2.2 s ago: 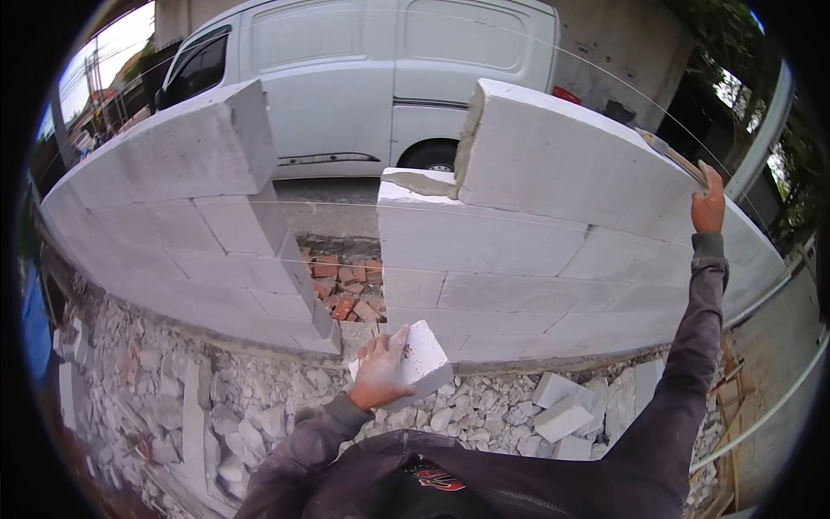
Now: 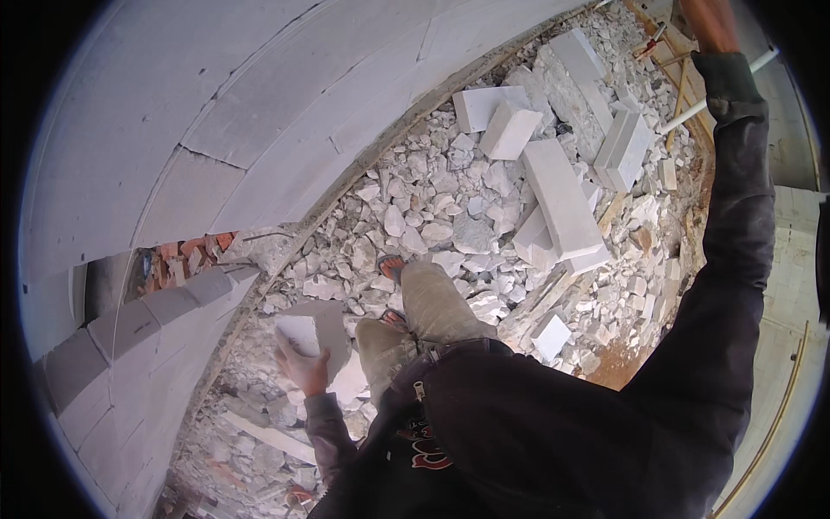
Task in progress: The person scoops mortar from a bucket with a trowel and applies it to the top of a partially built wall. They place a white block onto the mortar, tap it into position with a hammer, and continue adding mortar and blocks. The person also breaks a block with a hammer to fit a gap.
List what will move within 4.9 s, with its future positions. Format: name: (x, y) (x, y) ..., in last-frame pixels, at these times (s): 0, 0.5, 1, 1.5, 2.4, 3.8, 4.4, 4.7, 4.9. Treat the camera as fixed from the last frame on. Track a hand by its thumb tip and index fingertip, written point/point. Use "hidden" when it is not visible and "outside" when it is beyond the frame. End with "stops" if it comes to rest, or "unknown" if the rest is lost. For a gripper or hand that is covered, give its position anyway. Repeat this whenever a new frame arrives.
small white concrete block: (314, 337) (367, 206) (349, 215) stops
hatchet-style hammer with wooden handle: hidden (449, 197) (416, 194) (399, 207) (428, 178) (430, 190) (379, 208) (450, 177) (378, 208)
left hand: (326, 351)/(276, 329) (368, 226)/(357, 189) (341, 221)/(337, 190) (349, 226)/(332, 199) (356, 228)/(337, 206) stops
right hand: (659, 10)/(660, 1) (447, 222)/(448, 216) (414, 220)/(419, 211) (401, 229)/(406, 222) (401, 211)/(408, 203) (407, 223)/(414, 216) (391, 223)/(396, 215) (411, 207)/(415, 202) (386, 220)/(393, 212)

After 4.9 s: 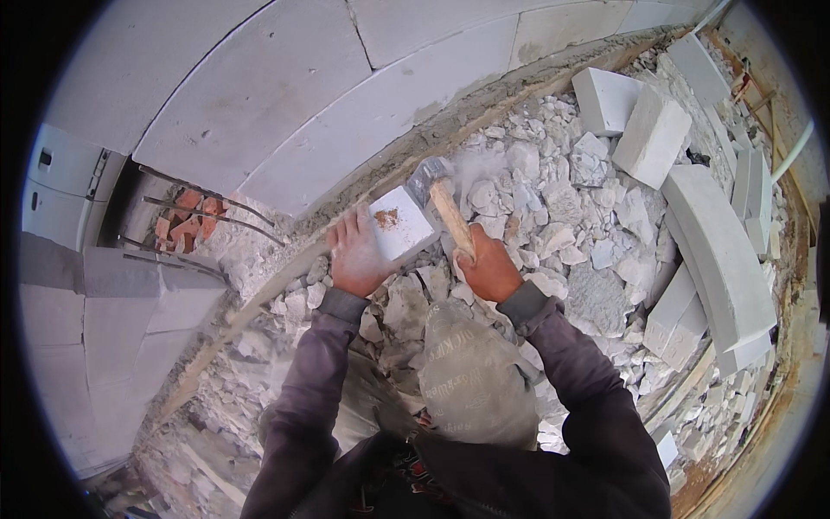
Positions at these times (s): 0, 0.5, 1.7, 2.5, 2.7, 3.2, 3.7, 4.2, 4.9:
hatchet-style hammer with wooden handle: (444, 202) (438, 182) (502, 240) (661, 171) (450, 208) (450, 191) (494, 190) (568, 189) (438, 225)
right hand: (458, 234)/(475, 219) (454, 235)/(471, 213) (488, 283)/(502, 275) (521, 222)/(529, 209) (458, 265)/(470, 246) (463, 255)/(479, 237) (486, 282)/(502, 261) (504, 272)/(517, 262) (450, 268)/(463, 252)

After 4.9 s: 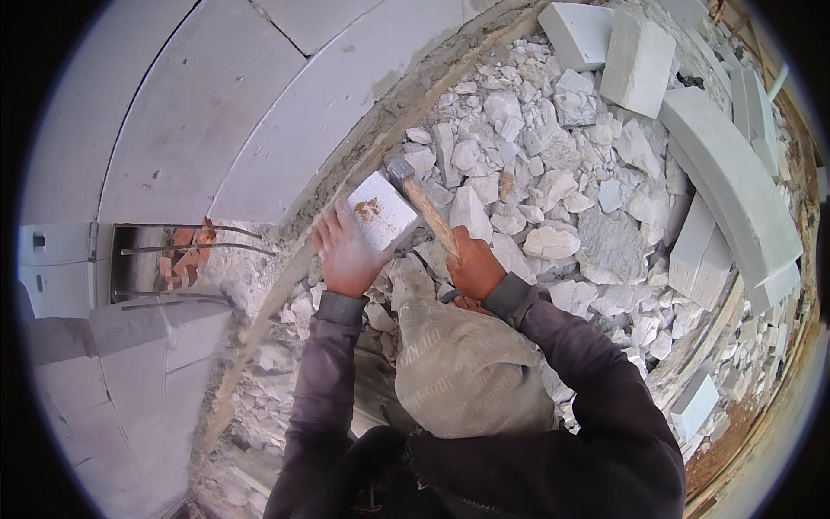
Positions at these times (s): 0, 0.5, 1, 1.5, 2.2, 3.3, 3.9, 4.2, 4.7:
small white concrete block: (375, 217) (376, 217) (347, 258) (401, 252) (392, 214) (385, 193) (220, 193) hidden hidden
hatchet-style hammer with wooden handle: (419, 199) (445, 232) (502, 206) (461, 176) (429, 153) (451, 177) hidden hidden hidden
left hand: (387, 246)/(339, 198) (383, 245)/(336, 194) (307, 280)/(309, 256) (339, 251)/(363, 238) (397, 248)/(339, 191) (405, 213)/(362, 148) (103, 265)/(165, 215) unknown
right hand: (442, 242)/(452, 221) (467, 279)/(472, 257) (505, 260)/(512, 253) (474, 237)/(464, 225) (454, 212)/(458, 196) (484, 218)/(491, 202) (401, 73)/(409, 81) unknown

